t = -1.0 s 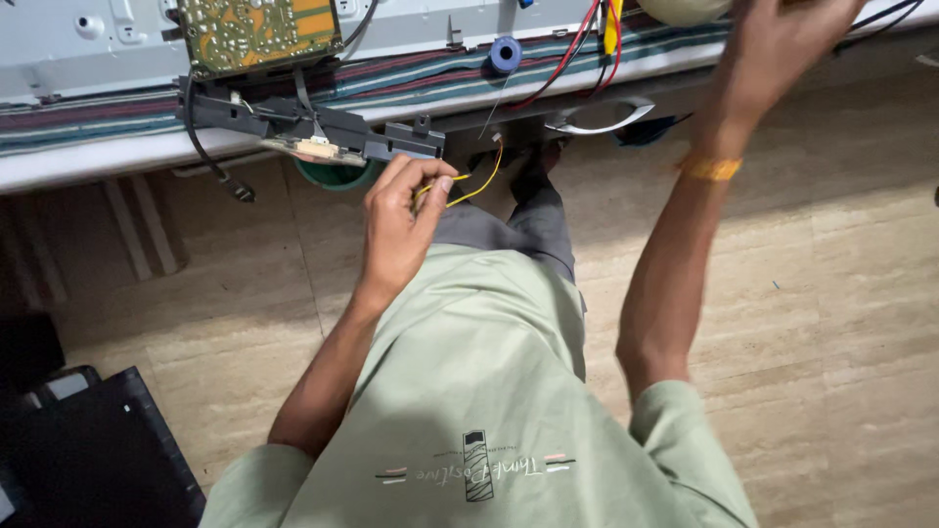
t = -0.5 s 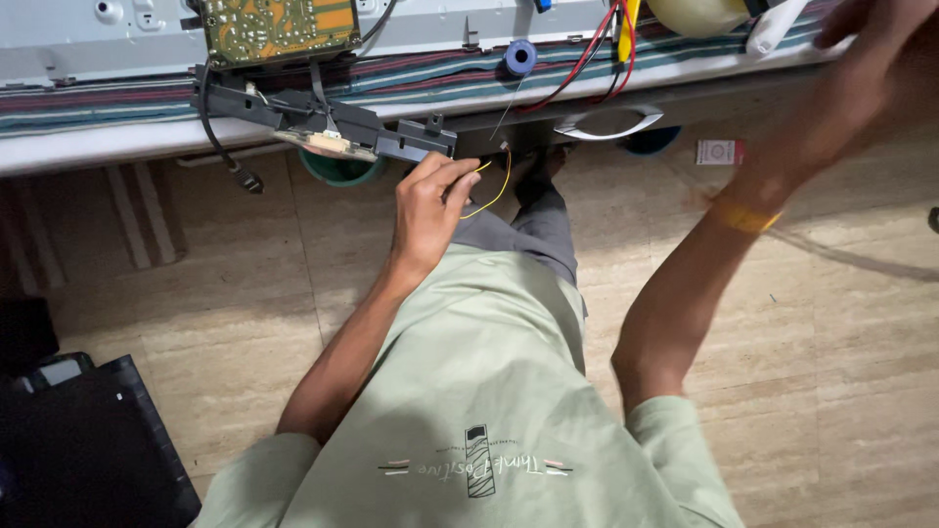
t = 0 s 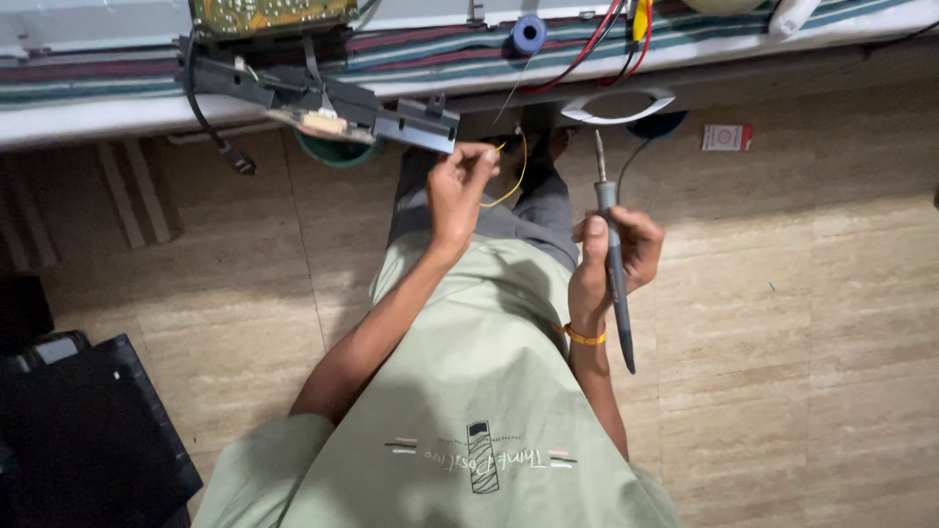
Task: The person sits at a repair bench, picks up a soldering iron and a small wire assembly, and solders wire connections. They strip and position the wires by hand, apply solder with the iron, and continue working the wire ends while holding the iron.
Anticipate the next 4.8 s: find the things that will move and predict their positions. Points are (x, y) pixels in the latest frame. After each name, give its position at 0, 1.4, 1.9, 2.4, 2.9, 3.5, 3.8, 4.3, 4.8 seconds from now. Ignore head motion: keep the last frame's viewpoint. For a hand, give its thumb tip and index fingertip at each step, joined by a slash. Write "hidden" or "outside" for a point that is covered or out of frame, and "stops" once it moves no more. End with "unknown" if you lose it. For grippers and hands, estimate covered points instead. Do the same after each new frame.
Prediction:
grey soldering iron: (610, 242) (564, 218) (566, 207) (563, 205) (562, 203) (566, 205) (562, 204) (563, 203) (617, 206)
right hand: (600, 221)/(619, 214) (547, 210)/(561, 192) (549, 195)/(558, 177) (544, 196)/(554, 176) (543, 193)/(551, 173) (548, 195)/(557, 178) (542, 193)/(552, 175) (546, 194)/(554, 176) (610, 194)/(612, 177)

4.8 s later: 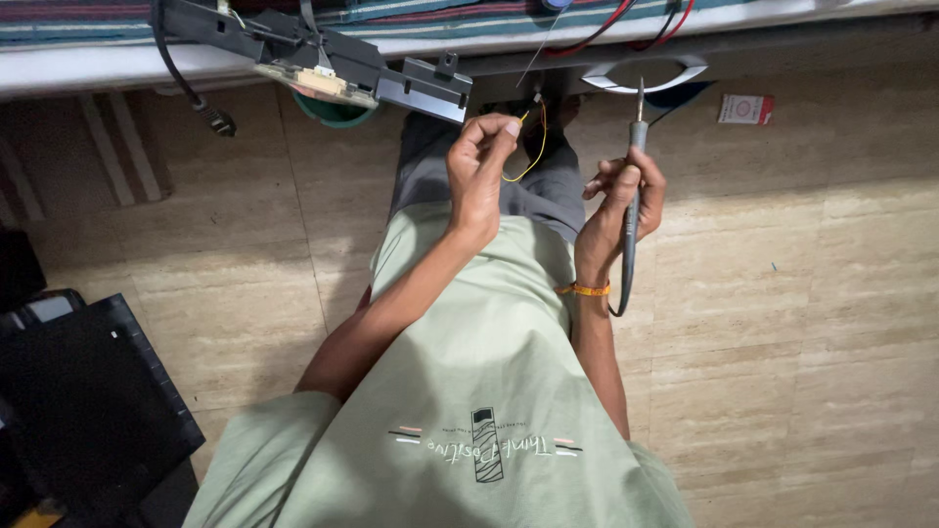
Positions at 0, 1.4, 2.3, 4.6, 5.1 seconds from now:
grey soldering iron: (634, 183) outside (624, 253) hidden (693, 135)
yellow wire with white connector: (524, 173) (518, 136) (525, 159) (517, 217) (538, 227)
blue-handled wire cutter: hidden hidden (578, 229) hidden outside
left hand: (512, 129)/(516, 130) (519, 114)/(525, 113) (551, 182)/(544, 180) (448, 188)/(453, 191) (464, 209)/(469, 213)
right hand: (628, 170)/(631, 151) outside (592, 249)/(612, 230) unknown

